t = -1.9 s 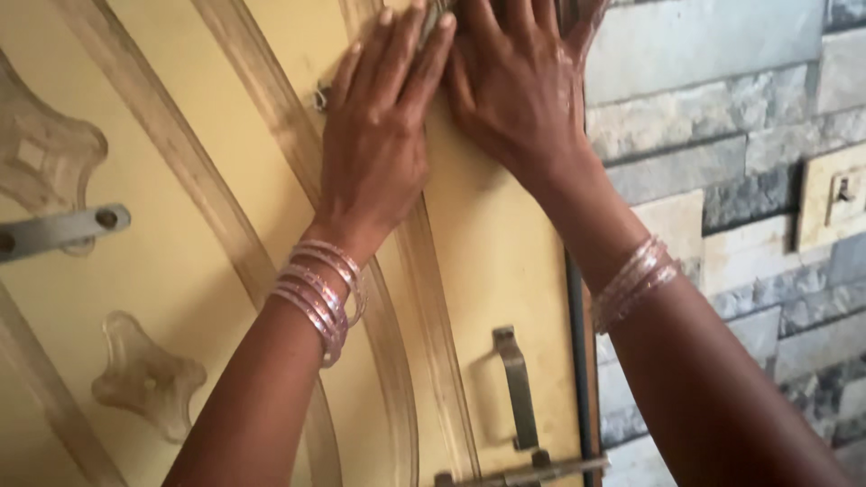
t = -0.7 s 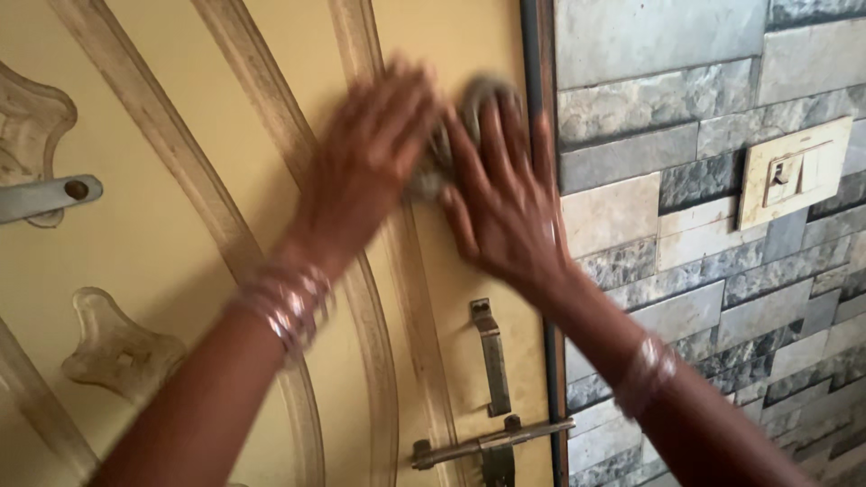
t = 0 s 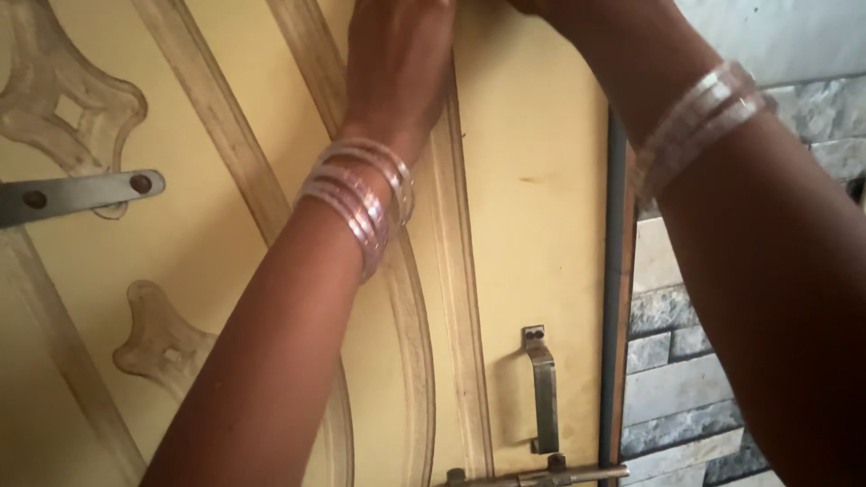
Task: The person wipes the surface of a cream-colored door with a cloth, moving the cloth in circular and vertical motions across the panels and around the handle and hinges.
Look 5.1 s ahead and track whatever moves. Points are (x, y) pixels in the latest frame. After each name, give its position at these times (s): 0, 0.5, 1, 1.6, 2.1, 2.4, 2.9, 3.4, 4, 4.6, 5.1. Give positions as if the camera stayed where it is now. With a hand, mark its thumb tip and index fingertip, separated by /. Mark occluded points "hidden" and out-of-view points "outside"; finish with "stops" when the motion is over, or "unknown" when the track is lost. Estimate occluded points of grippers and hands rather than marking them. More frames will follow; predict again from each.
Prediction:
grey cleaning cloth: (532, 130) (535, 115) (538, 313) hidden hidden hidden (439, 71) (473, 280) (377, 22) outside outside
left hand: (433, 16)/(444, 3) (425, 221)/(482, 181) (440, 360)/(492, 339) outside unknown

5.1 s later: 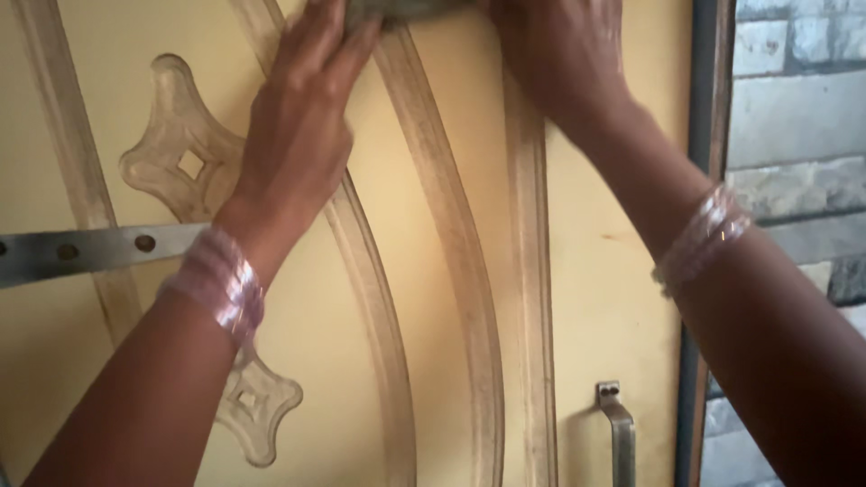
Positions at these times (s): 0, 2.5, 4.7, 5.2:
grey cleaning cloth: (410, 8) (299, 17) (65, 23) (69, 171)
left hand: (306, 94)/(369, 24) (236, 29)/(248, 16) outside/(21, 25) (6, 223)/(51, 192)

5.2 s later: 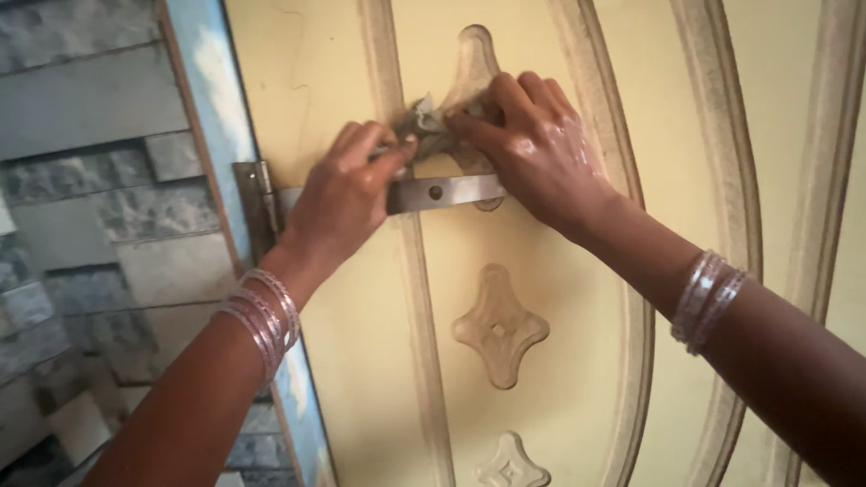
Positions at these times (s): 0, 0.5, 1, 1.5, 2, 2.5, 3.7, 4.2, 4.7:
grey cleaning cloth: (433, 126) (356, 27) (304, 9) (360, 124) (532, 106) (590, 208) (576, 183) (516, 344) (485, 429)
left hand: (381, 168)/(413, 144) (306, 54)/(319, 44) (270, 69)/(265, 12) (352, 192)/(346, 143) (502, 180)/(514, 138) (555, 264)/(568, 240) (542, 232)/(565, 204) (491, 362)/(500, 352) (464, 447)/(467, 432)
right hand: (478, 140)/(455, 122) (419, 54)/(390, 32) unknown

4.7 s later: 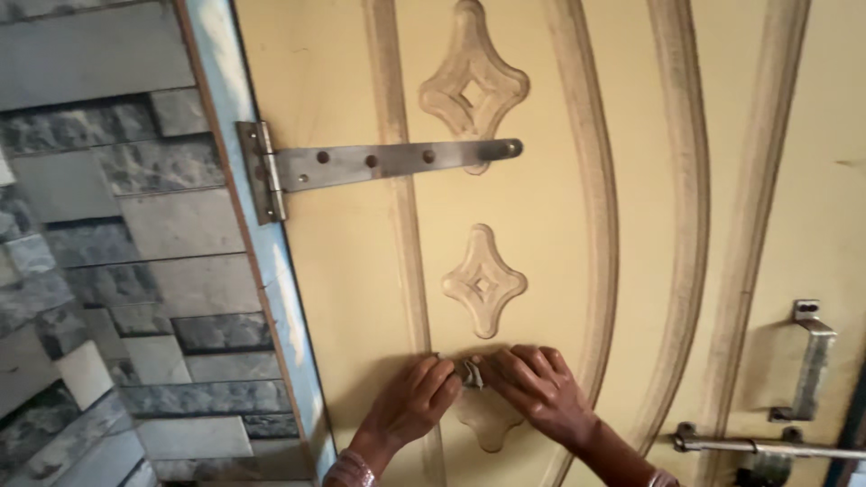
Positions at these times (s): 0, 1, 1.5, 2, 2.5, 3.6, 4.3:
grey cleaning cloth: (471, 371) (401, 227) (414, 357) (409, 365) (332, 192) (379, 432) (393, 233)
left hand: (451, 389)/(454, 375) (390, 241)/(392, 226) (400, 374)/(404, 355) (392, 391)/(390, 364) (315, 232)/(322, 207) (364, 454)/(368, 433) (387, 281)/(390, 242)
right hand: (507, 385)/(482, 359) (429, 242)/(402, 202) (442, 373)/(421, 344) (437, 385)/(413, 363) (364, 207)/(331, 183) (408, 452)/(382, 428) (439, 259)/(402, 222)

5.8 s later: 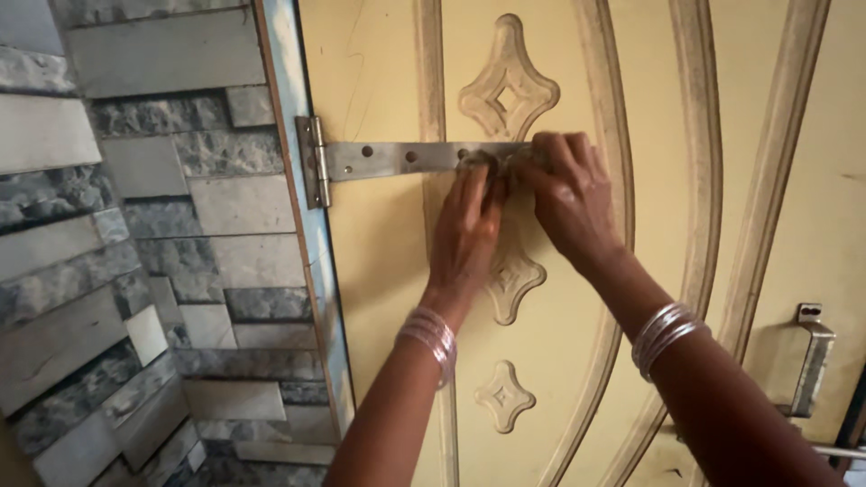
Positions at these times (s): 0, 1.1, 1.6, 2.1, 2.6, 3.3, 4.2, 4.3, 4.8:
grey cleaning cloth: (502, 165) (508, 407) (601, 228) (585, 179) (574, 340) (685, 274) (662, 199) (664, 230) (647, 383)
left hand: (488, 211)/(495, 182) (490, 444)/(501, 421) (566, 251)/(583, 224) (575, 226)/(594, 185) (572, 382)/(580, 364) (672, 308)/(671, 276) (663, 254)/(655, 233) (671, 289)/(662, 263) (635, 409)/(634, 390)
right hand: (534, 177)/(515, 164) (544, 441)/(521, 423) (619, 223)/(622, 213) (611, 205)/(601, 167) (608, 363)/(588, 336) (709, 284)/(686, 267) (655, 229)/(677, 189) (656, 262)/(674, 225) (677, 406)/(657, 377)

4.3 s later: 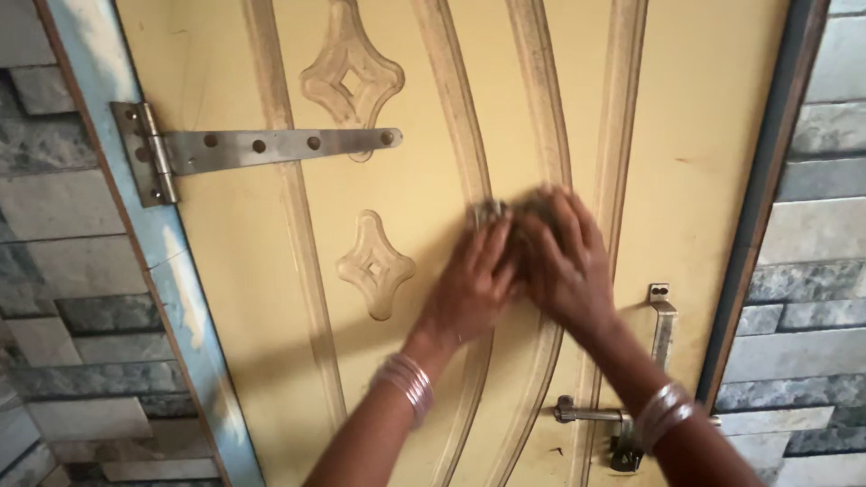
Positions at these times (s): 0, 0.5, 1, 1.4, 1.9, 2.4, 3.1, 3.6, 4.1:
grey cleaning cloth: (514, 216) (517, 369) (588, 133) (584, 135) (570, 251) (580, 335) (596, 11) (582, 223) (575, 203)
left hand: (523, 276)/(517, 250) (507, 395)/(506, 377) (564, 172)/(564, 165) (564, 181)/(568, 167) (561, 302)/(564, 289) (563, 364)/(561, 358) (567, 65)/(580, 23) (562, 262)/(572, 243) (555, 251)/(554, 214)
right hand: (509, 250)/(515, 211) (545, 390)/(524, 363) (607, 136)/(584, 118) (601, 139)/(591, 121) (599, 272)/(586, 251) (607, 350)/(585, 327) (619, 25)/outside (615, 249)/(585, 216) (592, 214)/(568, 193)

